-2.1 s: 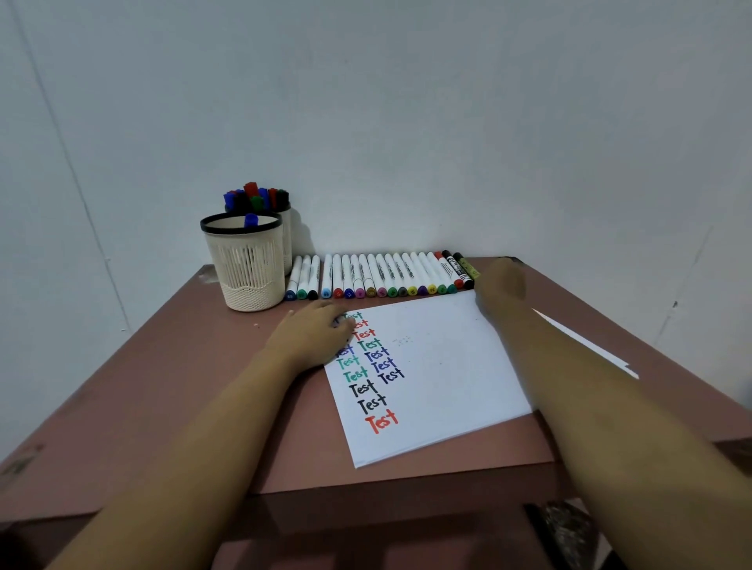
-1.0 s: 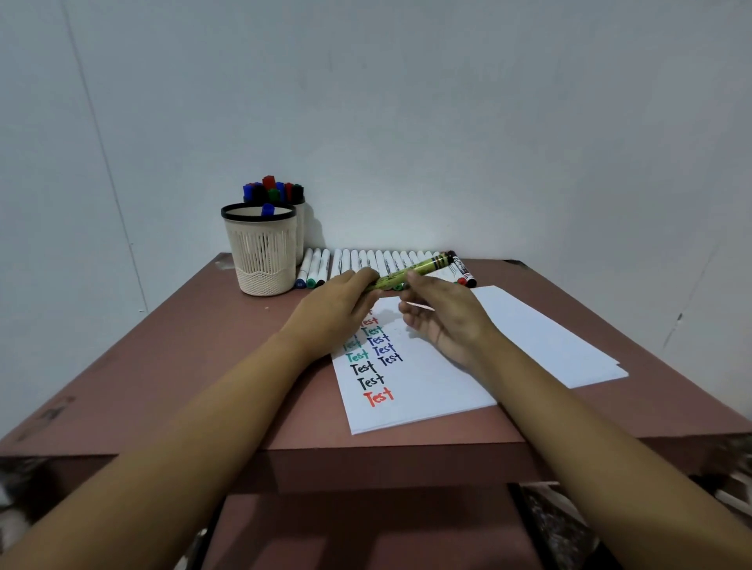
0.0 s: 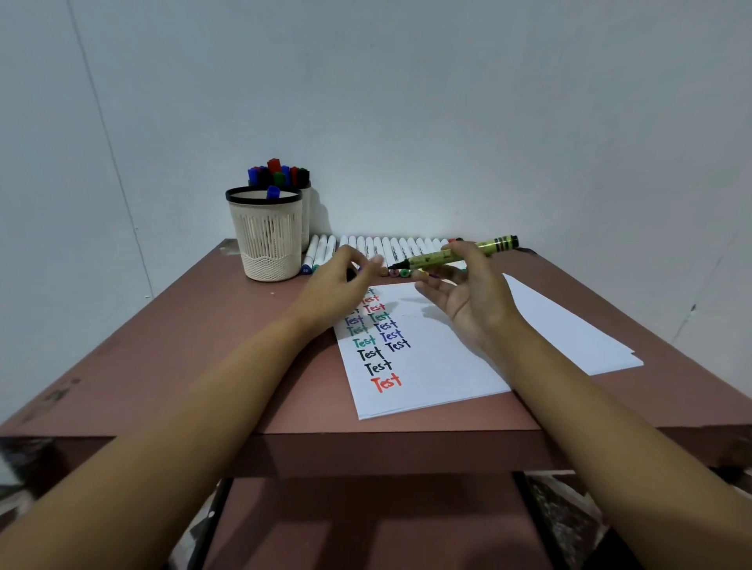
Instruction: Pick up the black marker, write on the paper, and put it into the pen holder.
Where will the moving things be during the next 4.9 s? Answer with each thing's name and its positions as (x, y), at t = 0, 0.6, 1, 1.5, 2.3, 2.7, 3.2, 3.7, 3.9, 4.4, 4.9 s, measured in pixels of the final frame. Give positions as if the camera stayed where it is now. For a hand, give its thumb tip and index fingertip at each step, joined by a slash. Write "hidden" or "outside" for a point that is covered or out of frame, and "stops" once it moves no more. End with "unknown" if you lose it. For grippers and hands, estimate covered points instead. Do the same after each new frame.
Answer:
yellow-green barrel black marker: (452, 254) (450, 282) (441, 288) (442, 288) (443, 288) (446, 287) (455, 281) (451, 281) (446, 282) (484, 270) (476, 263)
black cap of yellow-green marker: (351, 273) (341, 273) (343, 276) (344, 276) (344, 277) (344, 276) (344, 277) (344, 277) (344, 277) (361, 276) (377, 283)
left hand: (379, 256)/(371, 266) (358, 277)/(353, 255) (360, 281)/(356, 264) (361, 282)/(357, 267) (362, 282)/(357, 267) (362, 282)/(358, 267) (362, 282)/(358, 267) (362, 282)/(359, 267) (362, 283)/(358, 268) (373, 274)/(378, 258) (387, 285)/(390, 271)
right hand: (444, 243)/(443, 251) (388, 295)/(426, 304) (396, 314)/(423, 313) (397, 316)/(427, 316) (404, 314)/(435, 314) (409, 312)/(439, 314) (418, 306)/(444, 304) (418, 306)/(441, 304) (416, 305)/(440, 305) (433, 243)/(438, 274) (428, 266)/(433, 268)

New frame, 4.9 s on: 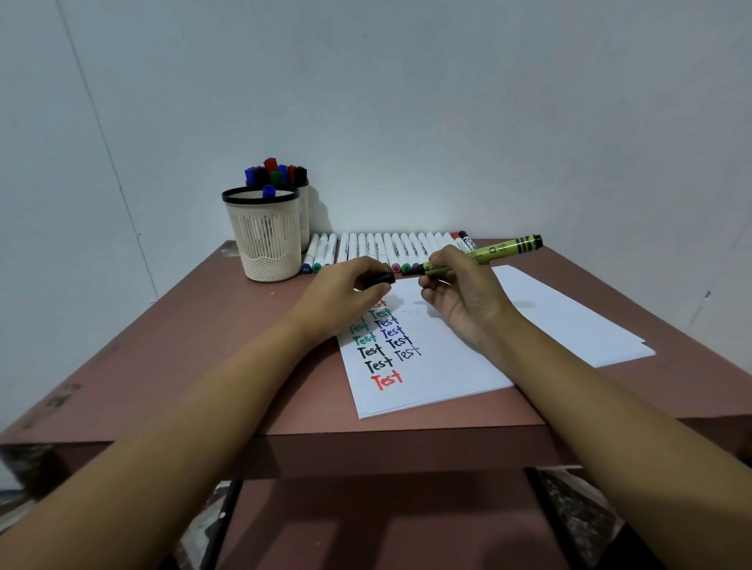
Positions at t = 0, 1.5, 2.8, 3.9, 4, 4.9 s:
yellow-green barrel black marker: (476, 255) (384, 230) (247, 191) stops
white barrel black marker: (468, 241) (468, 241) (468, 241) (481, 236) (482, 235) (416, 261)
black cap of yellow-green marker: (376, 279) (331, 229) (245, 181) stops
black cap of white marker: (483, 262) (483, 262) (483, 262) hidden hidden (379, 275)
left hand: (386, 281)/(390, 267) (347, 233)/(348, 231) (303, 182)/(310, 166) (365, 288)/(364, 275) (364, 287)/(363, 278) (393, 277)/(392, 258)
right hand: (427, 260)/(433, 261) (457, 239)/(443, 251) (421, 292)/(419, 281) unknown

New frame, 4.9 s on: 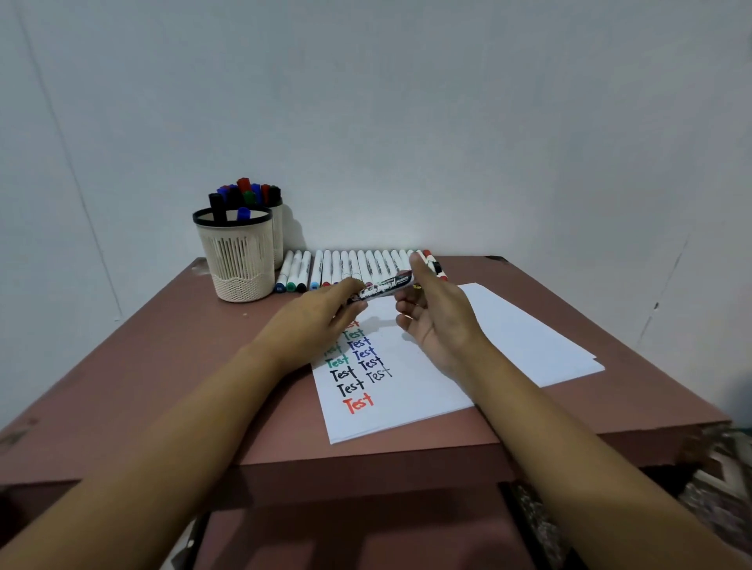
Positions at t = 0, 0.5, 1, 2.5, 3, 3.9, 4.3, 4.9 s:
white barrel black marker: (385, 287) (400, 285) (390, 287) (409, 320) (409, 321) (407, 318) (413, 318) (420, 310)
black cap of white marker: (351, 299) (348, 307) (336, 312) (317, 303) stops
left hand: (365, 299)/(364, 280) (369, 299)/(370, 287) (376, 299)/(372, 278) (332, 305)/(326, 297) stops
right hand: (407, 256)/(399, 278) (383, 279)/(381, 298) (382, 279)/(381, 295) (375, 345)/(397, 346) (376, 345)/(401, 348) (380, 338)/(406, 342) (382, 334)/(411, 338) (390, 326)/(415, 340)

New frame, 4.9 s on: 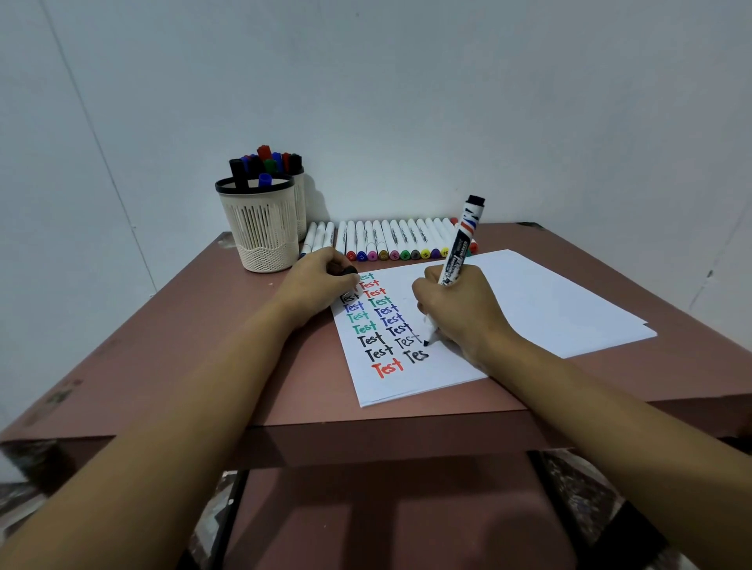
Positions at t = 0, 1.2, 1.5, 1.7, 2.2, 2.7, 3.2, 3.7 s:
white barrel black marker: (454, 267) (486, 253) (479, 253) (465, 251) (465, 251) (439, 246) (334, 217) (240, 107)
black cap of white marker: (344, 270) (372, 269) (384, 266) (393, 269) (385, 260) (377, 251) (292, 182) (221, 48)
left hand: (358, 273)/(354, 265) (385, 268)/(390, 257) (400, 267)/(406, 256) (406, 271)/(410, 257) (416, 268)/(417, 274) (398, 252)/(398, 249) (309, 187)/(304, 182) (230, 59)/(215, 35)
right hand: (419, 292)/(446, 304) (428, 224)/(444, 256) (421, 228)/(432, 254) (436, 217)/(415, 255) (429, 244)/(420, 263) (450, 211)/(433, 239) (399, 290)/(402, 283) (399, 290)/(399, 277)

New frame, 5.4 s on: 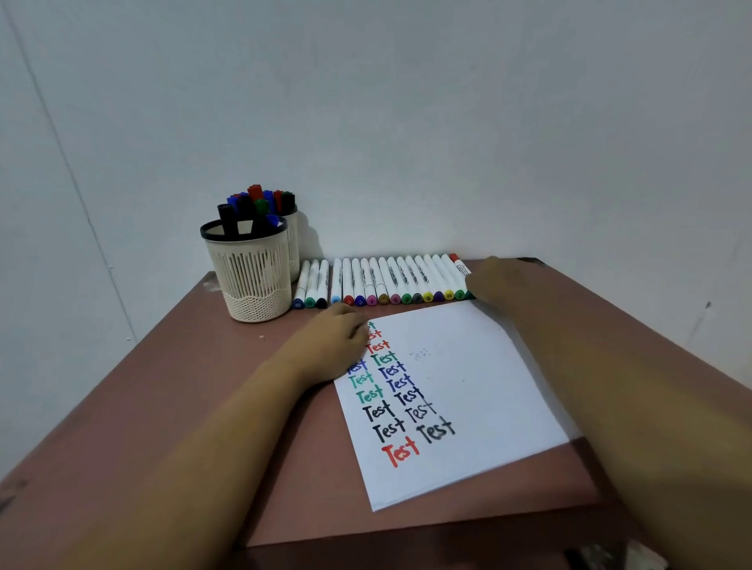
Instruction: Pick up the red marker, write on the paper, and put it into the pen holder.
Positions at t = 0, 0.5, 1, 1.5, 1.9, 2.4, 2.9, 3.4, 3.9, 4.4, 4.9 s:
red whiteboard marker: (462, 268) (454, 237) (394, 275) (399, 274) (442, 263) (421, 278) (417, 281) (418, 278) (420, 277) stops
red marker cap: hidden (486, 236) (431, 256) (374, 276) (328, 293) (330, 297) stops
left hand: (369, 319)/(372, 313) (343, 286)/(349, 280) (370, 292)/(365, 286) (377, 297)/(362, 302) (315, 277)/(338, 284) (336, 295)/(328, 281) (338, 300)/(332, 289) stops
right hand: (481, 278)/(483, 281) (476, 225)/(474, 234) (405, 244)/(409, 269) (381, 266)/(384, 285) (425, 252)/(428, 256) (391, 298)/(392, 299) (385, 301)/(387, 307) (388, 301)/(390, 308) (390, 298)/(393, 303) stops

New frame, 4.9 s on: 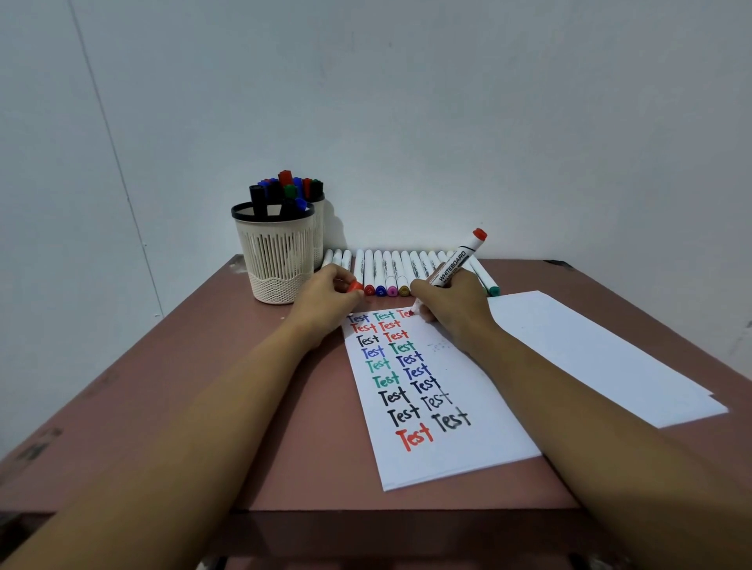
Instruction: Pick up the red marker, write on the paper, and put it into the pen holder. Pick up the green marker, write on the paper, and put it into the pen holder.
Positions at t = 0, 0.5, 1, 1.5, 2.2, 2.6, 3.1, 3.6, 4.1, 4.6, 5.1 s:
red whiteboard marker: (449, 270) (449, 267) (451, 266) (457, 256) (440, 264) (439, 261) (344, 210) (263, 159) (275, 184) (285, 206) (285, 206)
red marker cap: (355, 286) (354, 286) (355, 287) (377, 284) (394, 283) (392, 272) (318, 177) (251, 115) (270, 163) (285, 203) (285, 203)
left hand: (361, 289)/(356, 279) (362, 288)/(357, 277) (363, 289)/(360, 279) (384, 287)/(383, 271) (397, 275)/(401, 285) (392, 273)/(399, 279) (332, 184)/(333, 179) (257, 124)/(248, 103) (283, 155)/(284, 155) (372, 301)/(366, 298) (373, 302)/(369, 295)
right hand: (416, 288)/(419, 295) (418, 284)/(431, 290) (417, 285)/(428, 290) (422, 263)/(419, 265) (406, 264)/(407, 280) (406, 256)/(403, 273) (405, 306)/(403, 308) (399, 309)/(401, 320) (399, 307)/(399, 306) (420, 285)/(416, 293) (502, 282)/(502, 286)

